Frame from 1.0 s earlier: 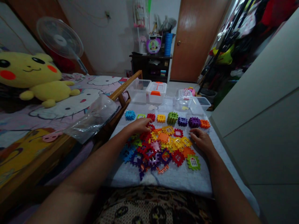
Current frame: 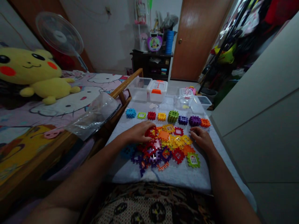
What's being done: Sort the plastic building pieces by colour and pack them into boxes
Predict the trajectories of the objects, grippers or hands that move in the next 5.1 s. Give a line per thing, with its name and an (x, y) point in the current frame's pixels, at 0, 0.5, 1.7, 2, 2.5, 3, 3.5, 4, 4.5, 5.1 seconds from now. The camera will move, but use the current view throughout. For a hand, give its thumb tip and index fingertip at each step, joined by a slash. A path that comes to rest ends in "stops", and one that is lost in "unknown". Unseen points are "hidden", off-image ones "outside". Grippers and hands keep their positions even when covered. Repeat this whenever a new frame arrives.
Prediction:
red square building piece: (150, 133) (150, 133) (152, 132) (151, 134) (152, 133) (151, 114) stops
left hand: (150, 138)/(156, 129) (144, 153)/(147, 145) (153, 134)/(155, 130) (152, 141)/(153, 132) (150, 140)/(152, 133) (150, 121)/(151, 114) (151, 119)/(151, 114) (150, 117)/(151, 111) (145, 127)/(150, 125) (142, 125)/(145, 125)

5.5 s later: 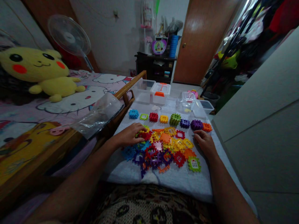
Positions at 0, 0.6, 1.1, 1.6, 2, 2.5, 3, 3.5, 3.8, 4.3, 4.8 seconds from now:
dark purple frame piece: (167, 157) (167, 157) (167, 157) (167, 157) (167, 157) (167, 157) (167, 157) (167, 157) (169, 157) (177, 148) (181, 136)
left hand: (144, 140)/(147, 133) (149, 133)/(153, 126) (157, 130)/(156, 131) (169, 140)/(172, 135) (164, 142)/(167, 138) (162, 140)/(161, 131) (155, 138)/(156, 131) (136, 153)/(137, 137) (137, 158)/(138, 137) (138, 147)/(136, 133) (144, 174)/(147, 145)
right hand: (194, 134)/(193, 134) (194, 134)/(193, 133) (194, 135)/(193, 134) (194, 135)/(193, 134) (194, 135)/(193, 134) (193, 136)/(192, 134) (190, 136)/(188, 135) (169, 149)/(167, 145) (169, 153)/(166, 152) (181, 145)/(179, 144) (184, 138)/(183, 137)

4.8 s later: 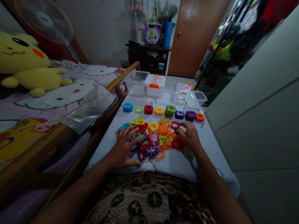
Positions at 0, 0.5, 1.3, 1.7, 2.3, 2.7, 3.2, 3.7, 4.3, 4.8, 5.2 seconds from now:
solid orange building piece: (163, 129) (163, 130) (195, 132) (196, 132) (196, 132) (196, 132) (199, 130) (200, 128) (195, 132) (195, 133) (204, 119)
solid orange building piece: hidden hidden hidden hidden hidden hidden (183, 133) (195, 132) (194, 131) (195, 131) (204, 118)
left hand: (140, 164)/(143, 137) (141, 153)/(144, 137) (130, 134)/(129, 128) (124, 130)/(124, 127) (126, 130)/(126, 127) (126, 130)/(126, 127) (126, 130)/(126, 127) (126, 130)/(126, 128) (126, 130)/(126, 127) (125, 124)/(124, 121) (124, 124)/(123, 121)
right hand: (178, 129)/(177, 127) (162, 134)/(161, 127) (193, 134)/(194, 129) (189, 141)/(188, 143) (189, 138)/(188, 139) (190, 132)/(189, 132) (183, 137)/(183, 129) (197, 132)/(197, 125) (192, 135)/(194, 129) (192, 135)/(194, 131) (201, 124)/(203, 117)

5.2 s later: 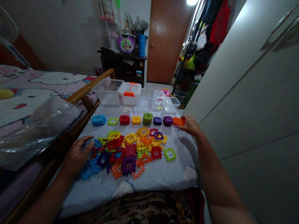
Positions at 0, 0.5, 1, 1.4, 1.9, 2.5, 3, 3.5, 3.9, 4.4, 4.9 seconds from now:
dark purple frame piece: (159, 136) (159, 136) (159, 136) (160, 134) (169, 133) (170, 134) (172, 135) (169, 125) (158, 119) stops
right hand: (178, 127)/(179, 121) (177, 124)/(175, 117) (172, 129)/(170, 126) (161, 141)/(157, 134) (169, 131)/(168, 128) (169, 134)/(167, 131) (169, 137)/(172, 128) (168, 130)/(169, 122) (159, 122)/(158, 116) (161, 121)/(159, 115) (157, 135)/(155, 130)

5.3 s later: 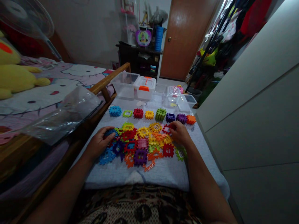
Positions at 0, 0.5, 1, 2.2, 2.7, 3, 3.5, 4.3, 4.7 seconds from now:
red window piece: (168, 150) (168, 150) (168, 150) (172, 131) (171, 130) (171, 130) (167, 124) (137, 111) (138, 111)
red open frame piece: (167, 129) (168, 132) (169, 132) (168, 131) (169, 131) (169, 131) (167, 125) (137, 112) hidden
right hand: (170, 129)/(169, 127) (173, 136)/(170, 134) (170, 156)/(168, 144) (171, 128)/(169, 129) (168, 135)/(168, 129) (169, 135)/(169, 130) (166, 129)/(165, 121) (137, 116)/(139, 109) (150, 125)/(148, 119)

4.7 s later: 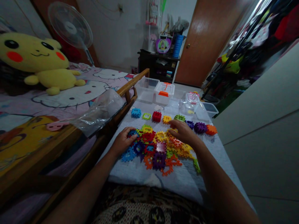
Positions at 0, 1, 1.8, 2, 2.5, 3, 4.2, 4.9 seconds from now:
lime green frame piece: (147, 129) (149, 130) (148, 119) (148, 116) stops
left hand: (137, 135)/(137, 131) (148, 135)/(148, 132) (151, 126)/(153, 124) (143, 128)/(146, 124) (145, 127)/(146, 124) (144, 133)/(146, 129) (171, 156)/(171, 155) (172, 154)/(170, 153)
right hand: (170, 130)/(167, 124) (204, 139)/(202, 137) (203, 139)/(201, 138) stops

